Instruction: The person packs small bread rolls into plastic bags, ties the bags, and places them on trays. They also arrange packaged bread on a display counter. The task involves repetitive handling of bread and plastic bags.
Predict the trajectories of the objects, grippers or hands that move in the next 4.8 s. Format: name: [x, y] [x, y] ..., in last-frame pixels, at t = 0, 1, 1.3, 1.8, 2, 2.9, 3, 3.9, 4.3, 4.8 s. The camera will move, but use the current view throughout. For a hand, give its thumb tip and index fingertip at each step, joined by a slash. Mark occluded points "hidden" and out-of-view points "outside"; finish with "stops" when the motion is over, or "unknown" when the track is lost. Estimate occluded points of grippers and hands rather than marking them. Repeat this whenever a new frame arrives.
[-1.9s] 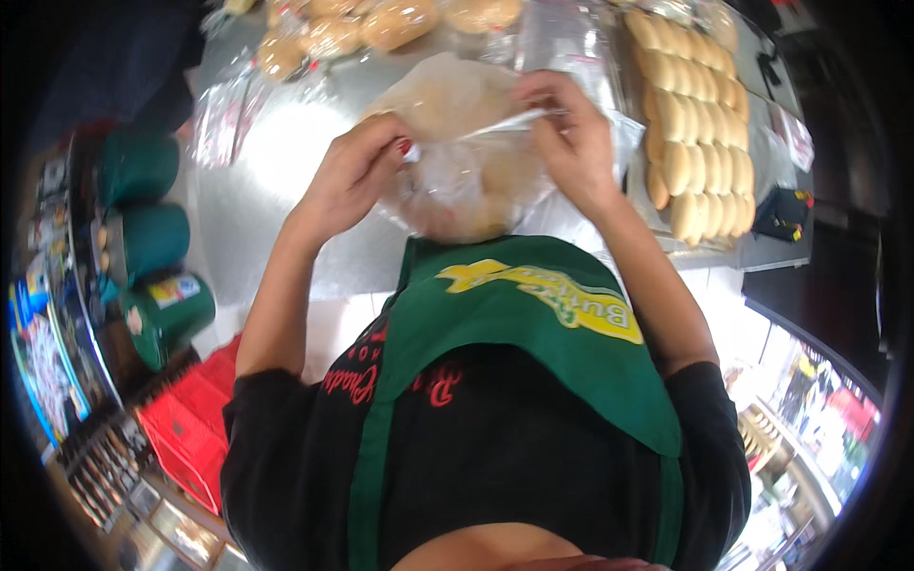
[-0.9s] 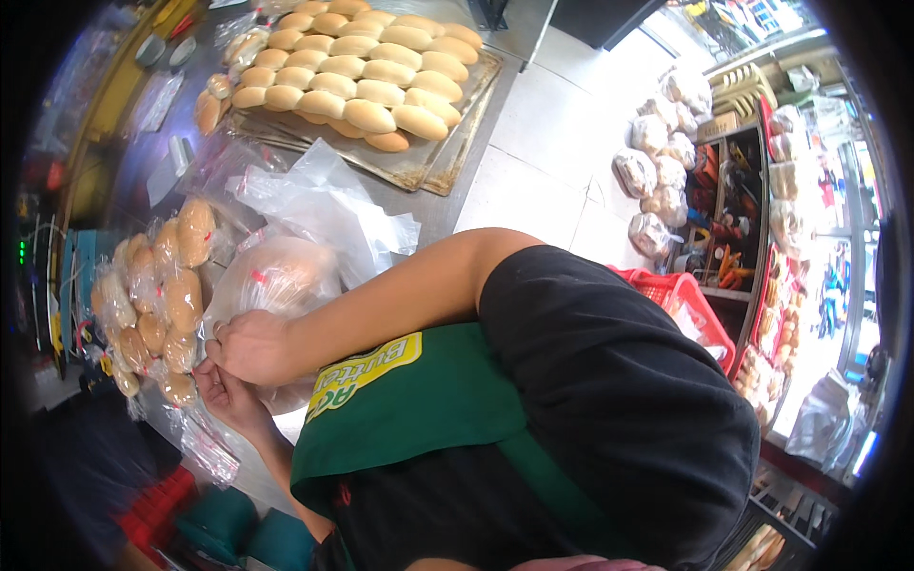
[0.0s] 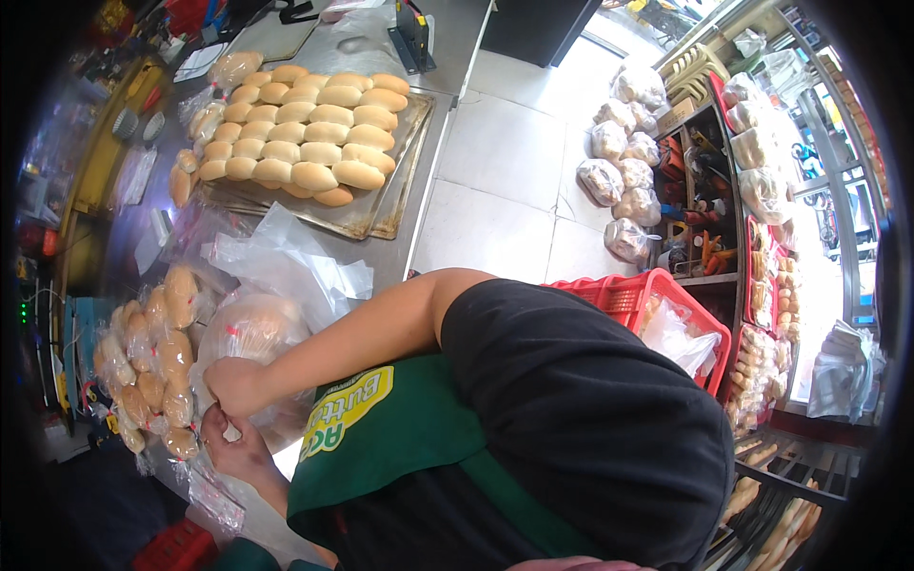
filled plastic bag of bread rolls: [257, 350] [335, 371] [533, 191] [577, 210] [607, 205] hidden hidden hidden hidden hidden
translucent white plastic carrier bag: [293, 260] [293, 260] [293, 260] [293, 260] [293, 260] [293, 260] [293, 260] [239, 370] [186, 425] [213, 391]
left hand: [226, 412]/[216, 406] [244, 394]/[219, 402] [483, 232]/[477, 200] [526, 232]/[530, 208] [524, 242]/[526, 221] [360, 374]/[344, 360] [336, 386]/[322, 372] [221, 349]/[200, 346] [183, 438]/[190, 428] [213, 439]/[227, 419]
right hand: [231, 407]/[230, 398] [302, 404]/[258, 371] [502, 237]/[484, 210] [593, 200]/[590, 197] [611, 196]/[609, 187] [360, 297]/[361, 297] [313, 261]/[308, 258] [173, 357]/[167, 367] [147, 383]/[148, 391] [198, 358]/[191, 357]

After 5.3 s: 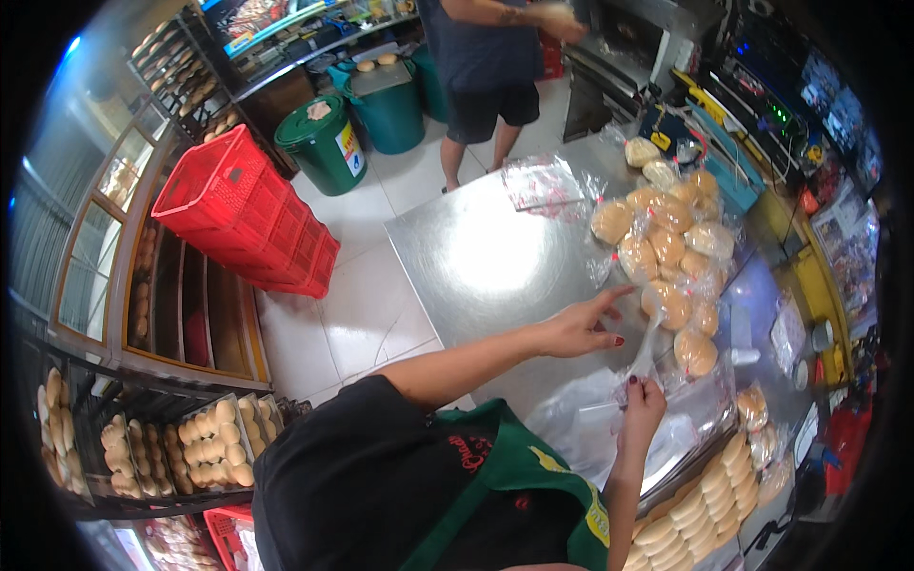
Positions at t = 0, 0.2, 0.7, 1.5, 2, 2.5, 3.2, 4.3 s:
translucent white plastic carrier bag: [600, 414] [630, 393] [637, 389] [643, 428] [649, 403] [655, 422] [638, 399] [684, 387]
wrapped oval bread pack: [664, 304] [664, 304] [664, 304] [664, 304] [664, 304] [664, 304] [664, 304] [611, 307]
left hand: [614, 355]/[625, 310] [614, 376]/[614, 353] [612, 381]/[613, 367] [625, 406]/[626, 404] [634, 345]/[637, 355] [642, 413]/[655, 413] [650, 302]/[662, 291] [612, 307]/[624, 284]
right hand: [628, 379]/[623, 385] [626, 373]/[620, 378] [623, 380]/[617, 377] [638, 415]/[631, 412] [645, 447]/[650, 442] [634, 416]/[681, 388] [656, 477]/[667, 464] [689, 448]/[702, 431]

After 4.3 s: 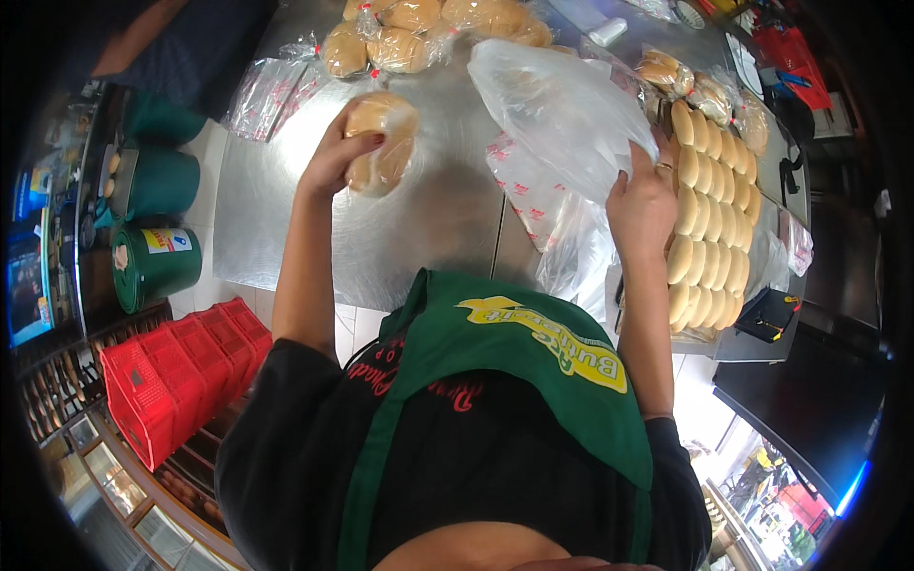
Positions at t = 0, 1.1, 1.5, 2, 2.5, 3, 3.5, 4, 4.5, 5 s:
translucent white plastic carrier bag: [564, 117] [529, 157] [506, 151] [518, 145] [524, 151] [516, 166] [519, 181] [537, 176] [515, 163] [521, 166]
wrapped oval bread pack: [378, 143] [476, 148] [457, 136] stops
wrapped pack of round buns: hidden hidden [385, 135] [343, 105] [494, 154] [488, 143] [505, 146] stops
wrapped bread pack with red tie: [547, 68] [547, 68] [547, 68] [547, 68] [547, 68] [547, 68] [557, 67] [566, 80] [540, 152] [532, 163]
left hand: [391, 134]/[394, 93] [463, 152]/[466, 134] [414, 93]/[406, 65] [343, 90]/[322, 71] [521, 170]/[523, 114] [504, 150]/[505, 117] [541, 88]/[570, 78] [562, 96]/[571, 53] [503, 164]/[529, 124] [514, 219]/[546, 186]
right hand: [634, 172]/[631, 144] [600, 195]/[599, 133] [588, 211]/[580, 154] [587, 209]/[589, 147] [588, 208]/[599, 133] [579, 222]/[579, 151] [569, 233]/[556, 179] [576, 206]/[583, 138] [583, 219]/[594, 152] [601, 219]/[608, 140]

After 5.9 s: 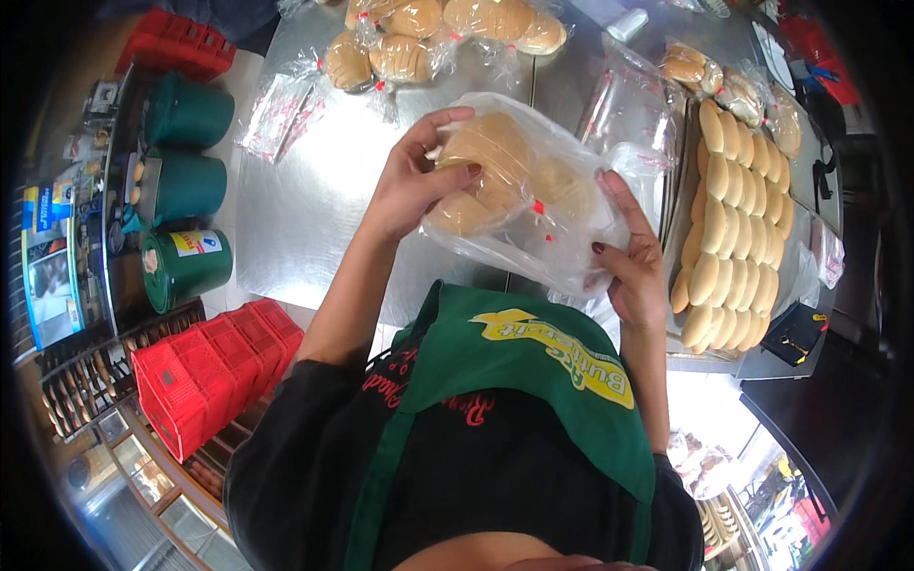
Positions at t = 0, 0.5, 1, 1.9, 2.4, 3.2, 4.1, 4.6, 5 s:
translucent white plastic carrier bag: [531, 197] [512, 186] [553, 197] [550, 217] [536, 245] [565, 262] [558, 247] [547, 233] [550, 214]
wrapped oval bread pack: [467, 151] [467, 151] [467, 151] [467, 151] [467, 151] [467, 151] [467, 151] [508, 181] [502, 202]
wrapped pack of round buns: [478, 174] [546, 189] [592, 28] outside stops
wrapped bread pack with red tie: [564, 193] [564, 193] [564, 193] [564, 193] [564, 193] [564, 193] [564, 193] [564, 193] [536, 205]
wrapped golden bread roll: [487, 16] [487, 16] hidden hidden hidden [594, 249] [598, 245] [576, 235] [576, 235]
left hand: [481, 174]/[471, 118] [554, 180]/[543, 123] outside/[606, 2] [474, 79]/[476, 54] [458, 79]/[457, 49] [591, 269]/[597, 202] [586, 286]/[608, 260] [512, 185]/[530, 147] [572, 205]/[574, 167]
right hand: [602, 257]/[605, 179] [583, 239]/[587, 191] [562, 262]/[567, 192] [563, 235]/[584, 175] [579, 267]/[596, 201] [605, 330]/[647, 235] [632, 318]/[669, 231] [616, 305]/[639, 219] [611, 261]/[630, 207]

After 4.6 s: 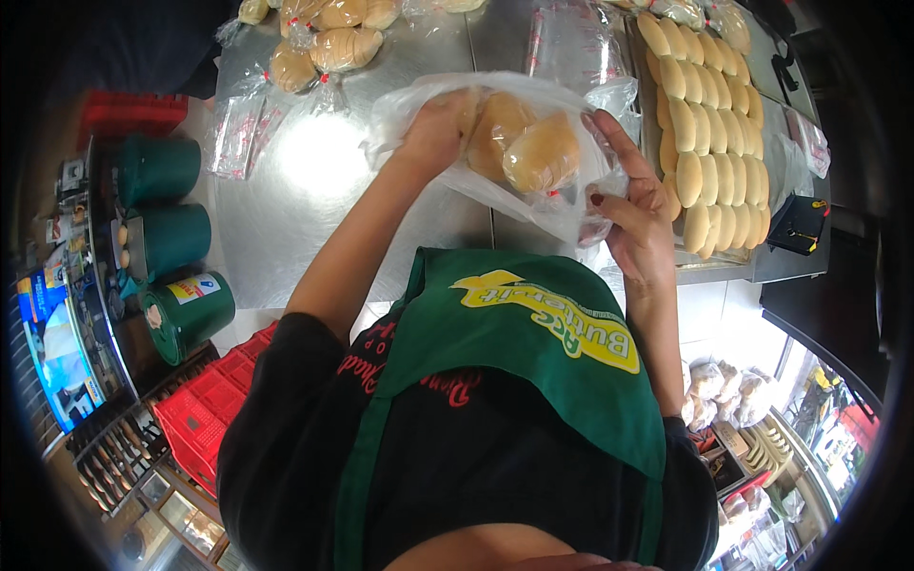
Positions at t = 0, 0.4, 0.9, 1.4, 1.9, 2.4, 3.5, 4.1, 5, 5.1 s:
translucent white plastic carrier bag: [507, 154] [532, 151] [535, 145] [528, 142] [504, 77] [493, 48] [504, 93] [516, 140] [608, 207] [658, 247]
wrapped bread pack with red tie: [496, 136] [497, 144] hidden hidden hidden [444, 123] [444, 123] hidden hidden hidden
wrapped golden bread roll: [541, 154] [541, 154] [506, 147] [524, 122] [484, 145] [484, 145] [484, 145] hidden hidden hidden
wrapped pale bread roll: [460, 3] [460, 3] [460, 3] [460, 3] [460, 3] outside [541, 157] hidden hidden hidden
wrapped oblong bread roll: hidden hidden hidden hidden outside hidden [417, 10] [520, 143] [466, 91] [467, 92]
left hand: [471, 132]/[479, 93] [536, 139]/[528, 104] [514, 147]/[524, 103] [538, 178]/[542, 136] [501, 104]/[495, 89] [434, 2]/[418, 10] [422, 30]/[439, 17] [474, 75]/[478, 87] [505, 84]/[506, 81] [486, 85]/[486, 73]
right hand: [599, 206]/[596, 118] [588, 180]/[592, 124] [599, 199]/[587, 114] [609, 192]/[600, 113] [586, 176]/[563, 125] [591, 156]/[578, 88] [600, 202]/[599, 114] [593, 166]/[588, 90] [552, 227]/[545, 151] [556, 225]/[552, 162]

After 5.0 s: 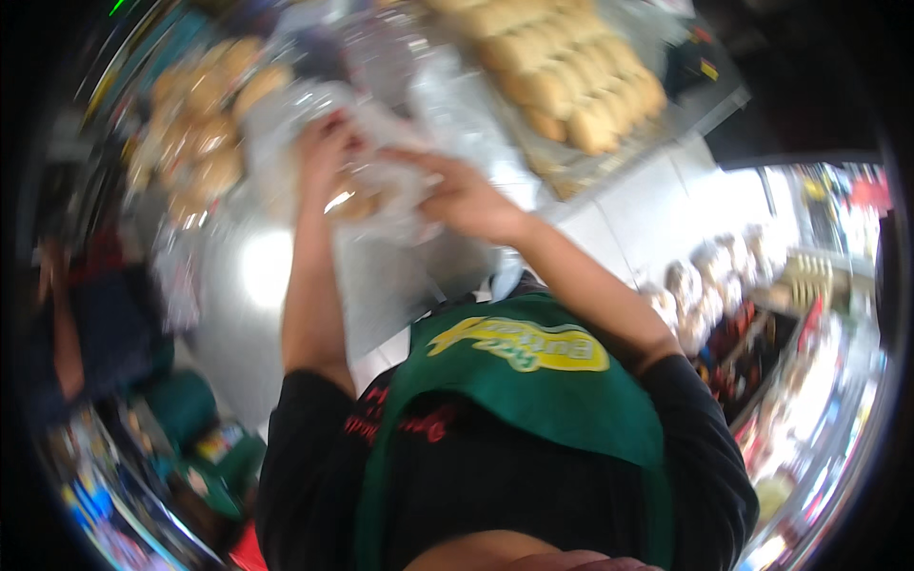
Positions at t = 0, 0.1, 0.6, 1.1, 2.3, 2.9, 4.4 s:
translucent white plastic carrier bag: [340, 160] [431, 154] [661, 259] hidden hidden hidden hidden
left hand: [347, 124]/[349, 121] [330, 135]/[328, 125] [695, 231]/[708, 217] [746, 347]/[755, 353] [760, 351]/[764, 357] [750, 439]/[751, 445] [735, 450]/[742, 446]
right hand: [432, 214]/[388, 156] [438, 210]/[400, 161] [678, 281]/[681, 260] [666, 398]/[666, 397] [668, 407]/[665, 409] [694, 488]/[693, 499] [703, 475]/[697, 486]

